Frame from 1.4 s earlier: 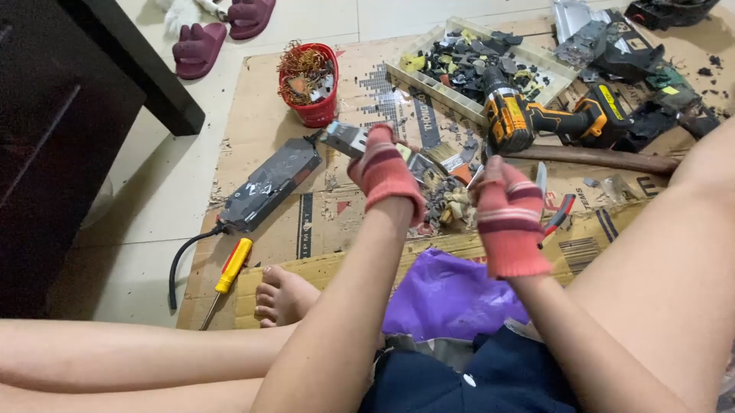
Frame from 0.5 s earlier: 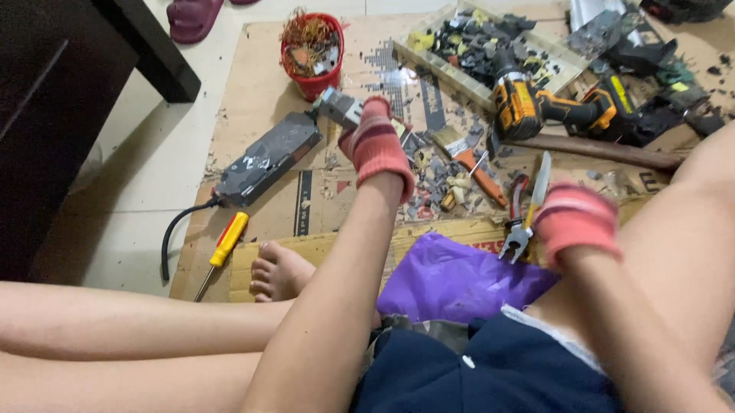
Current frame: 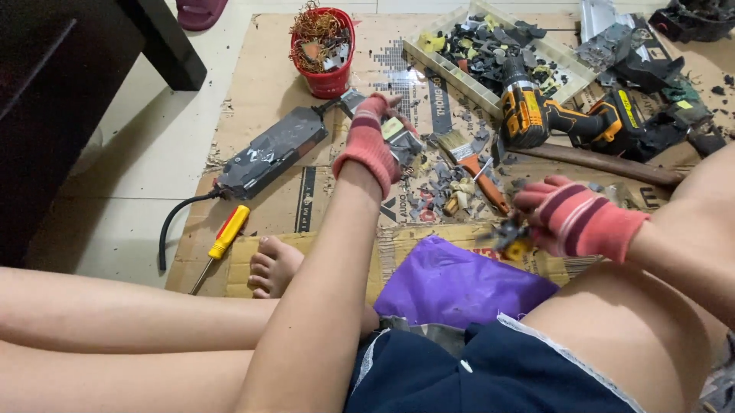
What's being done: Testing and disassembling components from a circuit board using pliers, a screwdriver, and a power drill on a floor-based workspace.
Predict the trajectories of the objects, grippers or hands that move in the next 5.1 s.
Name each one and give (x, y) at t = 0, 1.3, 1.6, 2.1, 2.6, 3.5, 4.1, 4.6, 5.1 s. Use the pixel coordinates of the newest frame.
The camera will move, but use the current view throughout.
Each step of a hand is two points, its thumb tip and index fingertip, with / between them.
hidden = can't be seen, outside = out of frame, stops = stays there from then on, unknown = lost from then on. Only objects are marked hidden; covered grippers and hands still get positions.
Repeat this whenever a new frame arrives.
narrow green circuit board with metal heat sink: (385, 126) (404, 97) (408, 108) (414, 115) (344, 146) (449, 162) (389, 180) (400, 170) (400, 170)
red and black pliers: (519, 227) (441, 226) (455, 235) (454, 221) (465, 184) (503, 202) (498, 202) (518, 201) (551, 195)
knife with yellow handle: (528, 233) (542, 209) stops
left hand: (394, 99)/(399, 106) (445, 95)/(437, 93) (447, 101)/(439, 111) (445, 107)/(458, 115) (401, 115)/(397, 126) (462, 152)/(458, 140) (427, 143)/(428, 145) (386, 150)/(384, 154) (332, 93)/(322, 97)
right hand: (534, 235)/(527, 225) (425, 227)/(436, 236) (435, 235)/(442, 249) (439, 242)/(439, 226) (456, 195)/(456, 181) (468, 207)/(471, 192) (472, 237)/(459, 201) (496, 201)/(508, 210) (510, 201)/(522, 205)

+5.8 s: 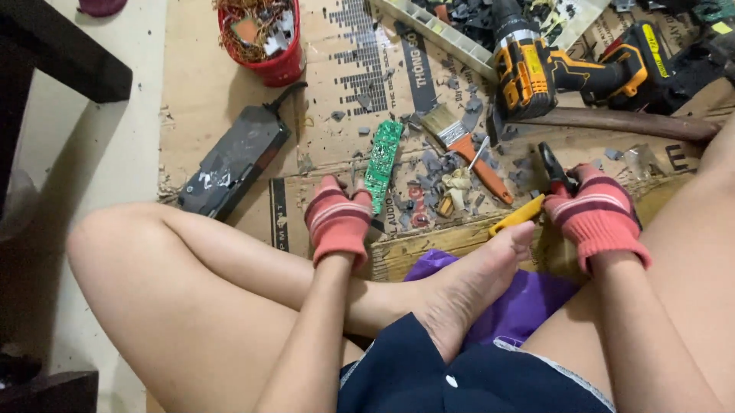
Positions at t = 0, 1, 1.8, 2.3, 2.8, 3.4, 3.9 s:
narrow green circuit board with metal heat sink: (382, 164) (384, 163) (376, 164) (382, 147) (386, 151) (385, 148) (403, 190)
screwdriver with beige wrapped handle: (462, 178) (471, 182) (459, 177) (451, 183) (456, 184) (440, 188) (457, 186)
left hand: (330, 168)/(296, 168) (353, 172)/(344, 179) (335, 164)/(341, 168) (360, 167)/(366, 164) (382, 173)/(381, 157) (324, 136)/(362, 139) (368, 190)/(398, 172)
right hand: (555, 197)/(572, 189) (464, 194)/(472, 183) (380, 195)/(390, 194) (364, 200)/(384, 209) (379, 199)/(386, 208) (414, 179)/(369, 206) (427, 195)/(401, 237)

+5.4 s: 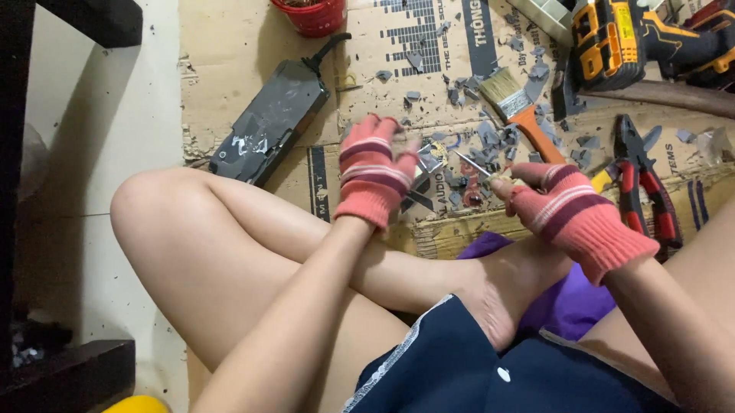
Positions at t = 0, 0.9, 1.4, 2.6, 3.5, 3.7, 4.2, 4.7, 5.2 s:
narrow green circuit board with metal heat sink: (408, 164) (406, 173) (405, 172) (409, 177) (412, 173) (405, 174) stops
screwdriver with beige wrapped handle: (501, 184) (478, 138) (477, 159) (435, 200) (488, 170) (468, 155) (445, 155) (447, 150) (468, 143)
left hand: (414, 142)/(399, 135) (413, 154)/(396, 151) (417, 152)/(398, 151) (414, 152)/(395, 152) (405, 158)/(392, 156) stops
right hand: (493, 183)/(507, 171) (476, 144)/(471, 134) (458, 167)/(467, 166) (433, 212)/(440, 207) (596, 184)/(525, 166) (442, 179)/(462, 155) (443, 169)/(453, 155) (437, 165)/(452, 157) (446, 163)/(457, 139)

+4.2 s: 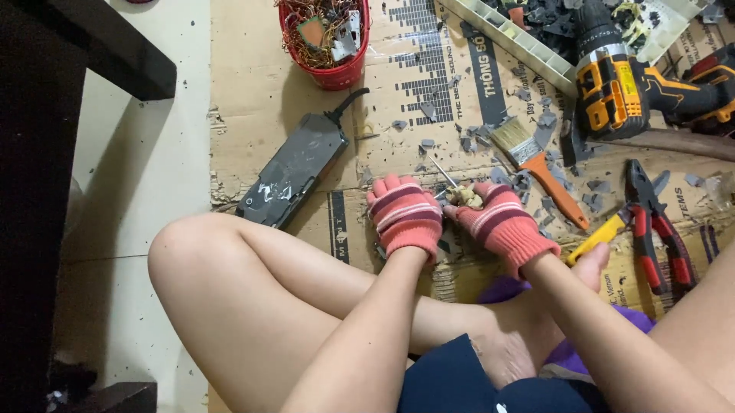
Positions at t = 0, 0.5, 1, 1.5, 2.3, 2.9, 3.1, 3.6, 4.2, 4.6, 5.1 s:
screwdriver with beige wrapped handle: (463, 194) (465, 189) (490, 188) (482, 223) (468, 226) (472, 208) (456, 214) (451, 237) (447, 234) (439, 234) (434, 235)
right hand: (462, 208)/(471, 193) (456, 204)/(470, 195) (470, 208)/(477, 183) (483, 229)/(469, 223) (456, 234)/(466, 224) (471, 211)/(472, 211) (445, 219)/(451, 219) (443, 243)/(446, 242) (442, 232)/(431, 242) (438, 224)/(437, 249) (419, 226)/(423, 253)

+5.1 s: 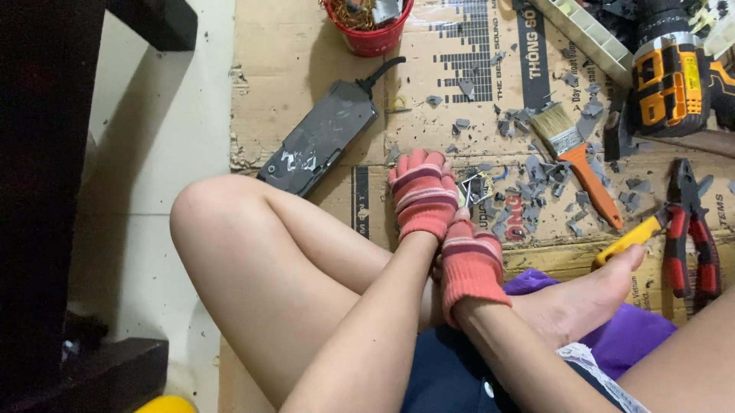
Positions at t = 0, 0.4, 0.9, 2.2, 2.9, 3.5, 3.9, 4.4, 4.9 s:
narrow green circuit board with metal heat sink: (443, 197) (448, 199) (440, 204) (447, 198) (451, 199) (463, 199) (460, 202) (452, 200) (451, 198)
red and black pliers: (689, 229) (689, 229) (689, 229) (689, 229) (689, 229) (702, 219) (583, 220) (542, 196) (534, 191)
screwdriver with beige wrapped handle: (463, 218) (485, 216) (489, 203) (520, 173) (562, 205) stops
left hand: (448, 177)/(443, 169) (453, 175)/(446, 168) (449, 173)/(444, 171) (448, 168)/(441, 162) (447, 170)/(436, 160) (480, 170)/(454, 168) (479, 215)/(445, 184) (470, 209)/(448, 178) (461, 205)/(452, 180)
right hand: (447, 207)/(449, 236) (476, 228)/(492, 243) (479, 212)/(495, 211) (487, 175)/(527, 165) (544, 209)/(560, 190) (676, 258)/(687, 255) (592, 254)/(588, 220) (569, 238)/(563, 190) (552, 222)/(578, 202)

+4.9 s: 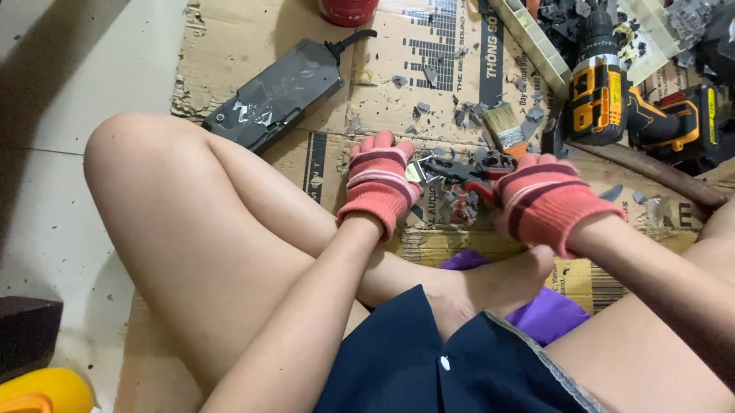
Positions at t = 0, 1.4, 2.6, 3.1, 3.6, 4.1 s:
narrow green circuit board with metal heat sink: (407, 174) (460, 159) (441, 170) stops
red and black pliers: (482, 174) (603, 209) (473, 244) (492, 245) (506, 239) (510, 235)
left hand: (414, 186)/(408, 161) (513, 139)/(498, 122) (476, 161)/(473, 154) (466, 173)/(464, 163) (390, 47)/(390, 33) (390, 39)/(394, 11)
right hand: (494, 209)/(517, 193) (611, 287)/(571, 278) (494, 291)/(479, 296) (504, 295)/(477, 300) (490, 282)/(476, 283) (494, 279)/(469, 281)

